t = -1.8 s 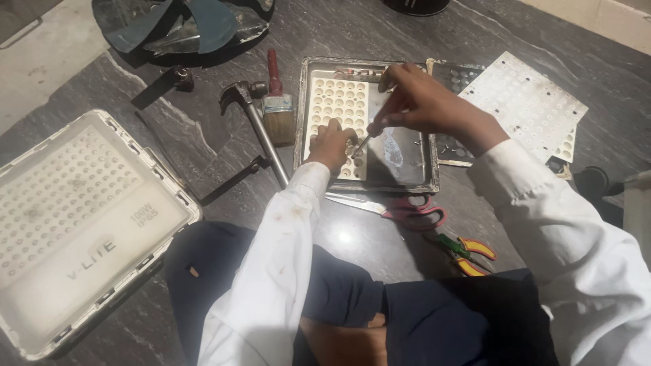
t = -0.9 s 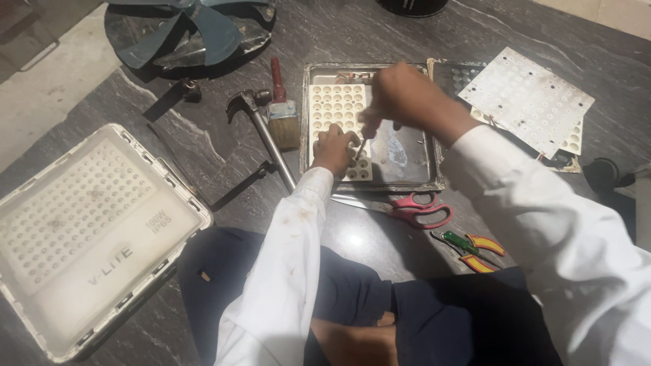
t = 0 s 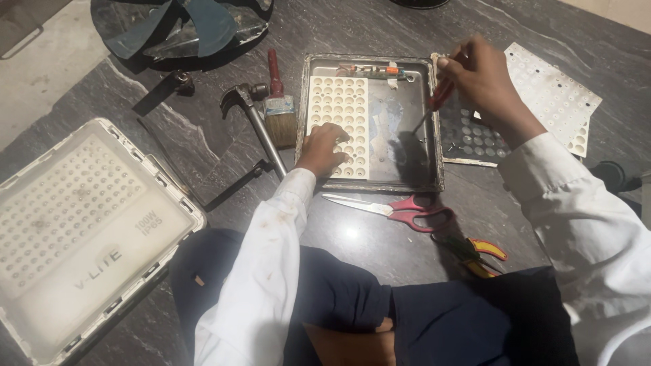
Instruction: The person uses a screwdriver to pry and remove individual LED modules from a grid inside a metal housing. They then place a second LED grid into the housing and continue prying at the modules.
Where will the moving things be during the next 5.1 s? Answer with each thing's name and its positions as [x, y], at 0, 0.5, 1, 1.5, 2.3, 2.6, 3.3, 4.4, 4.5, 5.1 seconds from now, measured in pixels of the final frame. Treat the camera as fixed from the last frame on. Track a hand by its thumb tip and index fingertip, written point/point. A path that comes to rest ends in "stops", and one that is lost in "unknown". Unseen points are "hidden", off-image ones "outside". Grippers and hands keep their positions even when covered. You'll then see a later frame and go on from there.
red-handled screwdriver: [435, 103] [444, 105] [403, 93] [366, 85] [339, 97] [337, 101] [340, 99] [347, 104] [346, 106] [337, 109]
left hand: [347, 159]/[347, 140] [346, 158]/[346, 141] [362, 154]/[355, 129] [344, 132]/[344, 135] [311, 139]/[311, 136] [315, 140]/[314, 137] [316, 130]/[319, 127] [321, 140]/[323, 135] stops
right hand: [442, 60]/[456, 59] [454, 63]/[468, 64] [421, 34]/[429, 36] [383, 22]/[392, 25] [342, 49]/[353, 45] [347, 57]/[355, 53] [353, 52]/[363, 50] [363, 63]/[373, 61] [361, 65]/[370, 64] [340, 86]/[345, 71]

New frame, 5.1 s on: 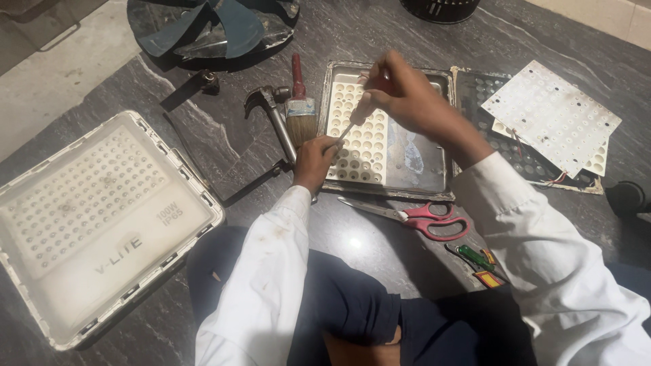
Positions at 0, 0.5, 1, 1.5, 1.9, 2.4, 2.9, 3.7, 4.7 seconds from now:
red-handled screwdriver: [360, 114] [360, 122] [354, 127] [346, 127] [344, 125] [344, 129] [346, 128] [344, 125] [352, 127]
left hand: [338, 147]/[342, 143] [342, 154]/[344, 152] [342, 162]/[345, 157] [323, 149]/[340, 131] [336, 146]/[321, 120] [340, 134]/[316, 119] [336, 138]/[317, 120] [333, 132]/[337, 133] [335, 141]/[340, 135]
right hand: [366, 91]/[371, 78] [370, 98]/[379, 92] [356, 106]/[372, 99] [349, 117]/[348, 108] [342, 122]/[335, 99] [343, 111]/[353, 102] [343, 131]/[339, 103] [343, 125]/[337, 101] [355, 116]/[363, 103]

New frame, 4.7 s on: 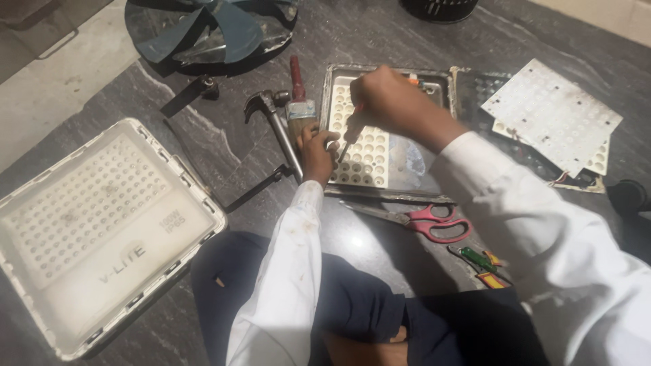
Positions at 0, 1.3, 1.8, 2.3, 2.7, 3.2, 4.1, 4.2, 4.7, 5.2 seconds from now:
red-handled screwdriver: [353, 131] [342, 132] [348, 131] [356, 132] [433, 105] [468, 119] [414, 88] [407, 82] stops
left hand: [335, 144]/[340, 138] [339, 143]/[339, 137] [339, 143]/[342, 134] [336, 145]/[334, 138] [371, 143]/[373, 133] [405, 158]/[418, 154] [367, 133]/[363, 116] [367, 130]/[362, 113] [376, 113]/[377, 112] [375, 114]/[376, 115]
right hand: [355, 120]/[363, 107] [342, 133]/[349, 115] [348, 129]/[357, 111] [366, 126]/[365, 114] [453, 93]/[453, 76] [469, 117]/[483, 97] [417, 83]/[431, 66] [416, 75]/[424, 61] stops

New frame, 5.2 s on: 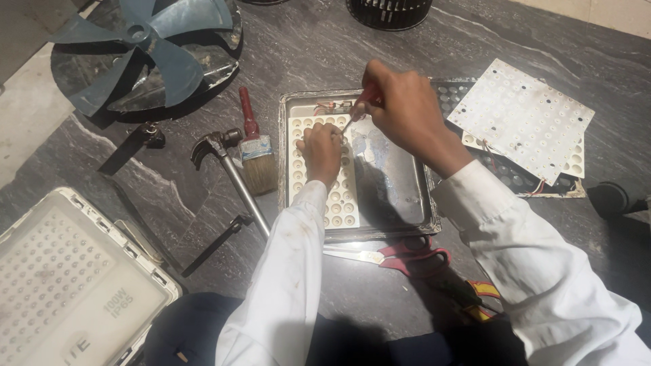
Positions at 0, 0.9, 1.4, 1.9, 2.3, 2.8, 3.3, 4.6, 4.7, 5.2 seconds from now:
red-handled screwdriver: [358, 111] [364, 101] [380, 104] [384, 106] [384, 109] [375, 107] [368, 104] [335, 111] [329, 112] [341, 107]
left hand: [339, 137]/[340, 138] [327, 128]/[330, 122] [327, 128]/[331, 124] [333, 132]/[336, 129] [334, 134]/[337, 131] [336, 136]/[336, 132] [339, 138]/[339, 133] [332, 133]/[340, 131] [331, 131]/[338, 127] [326, 133]/[326, 121]
right hand: [365, 103]/[371, 88] [377, 89]/[395, 76] [405, 86]/[414, 81] [405, 86]/[416, 85] [409, 85]/[419, 86] [388, 93]/[399, 84] [374, 95]/[385, 76] [325, 111]/[329, 88] [327, 111]/[303, 85] [335, 77]/[339, 62]

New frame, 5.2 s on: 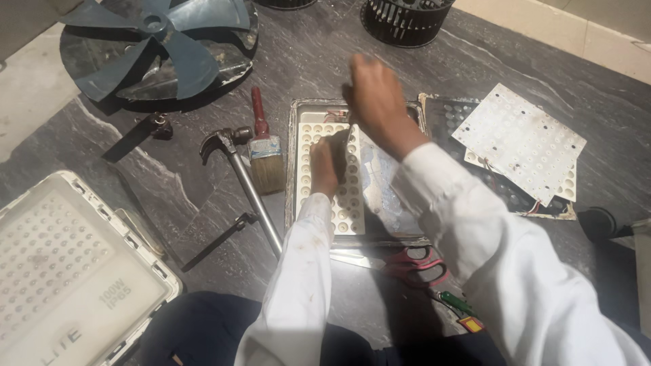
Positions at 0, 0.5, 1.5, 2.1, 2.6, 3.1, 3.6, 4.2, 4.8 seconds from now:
left hand: [334, 139]/[335, 127] [344, 147]/[343, 133] [338, 145]/[342, 131] [341, 145]/[343, 130] [340, 145]/[344, 128] [339, 147]/[342, 126] [342, 151]/[350, 132] [344, 150]/[353, 136] [347, 150]/[352, 137]
right hand: [350, 85]/[356, 72] [349, 92]/[361, 79] [371, 100]/[360, 82] [350, 92]/[350, 82] [359, 95]/[363, 84] [357, 107]/[358, 68] [362, 101]/[369, 87] [348, 94]/[359, 95] [355, 95]/[359, 74]

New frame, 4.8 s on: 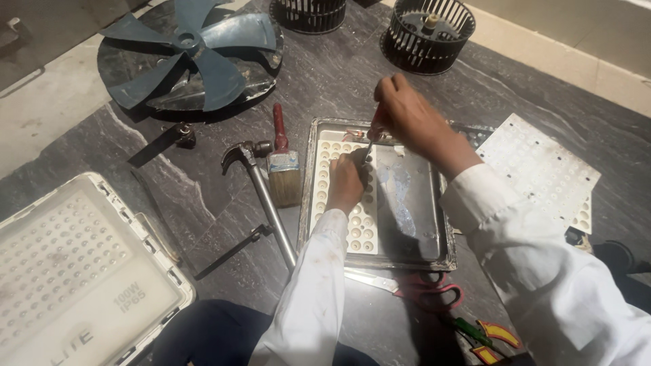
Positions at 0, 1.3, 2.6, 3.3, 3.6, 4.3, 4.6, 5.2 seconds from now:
red-handled screwdriver: [375, 131] [376, 131] [343, 207] [348, 200] [339, 201] [336, 206] [331, 206] [337, 211]
left hand: [362, 169]/[367, 156] [329, 156]/[321, 136] [339, 204]/[346, 200] [332, 200]/[335, 197] [338, 188]/[337, 199] [334, 188]/[333, 192] [333, 187]/[336, 196] [336, 196]/[339, 192]
right hand: [376, 116]/[381, 98] [371, 100]/[392, 87] [339, 183]/[356, 172] [347, 172]/[367, 165] [339, 192]/[344, 177] [333, 200]/[328, 190] [340, 199]/[333, 196] [333, 200]/[343, 193]

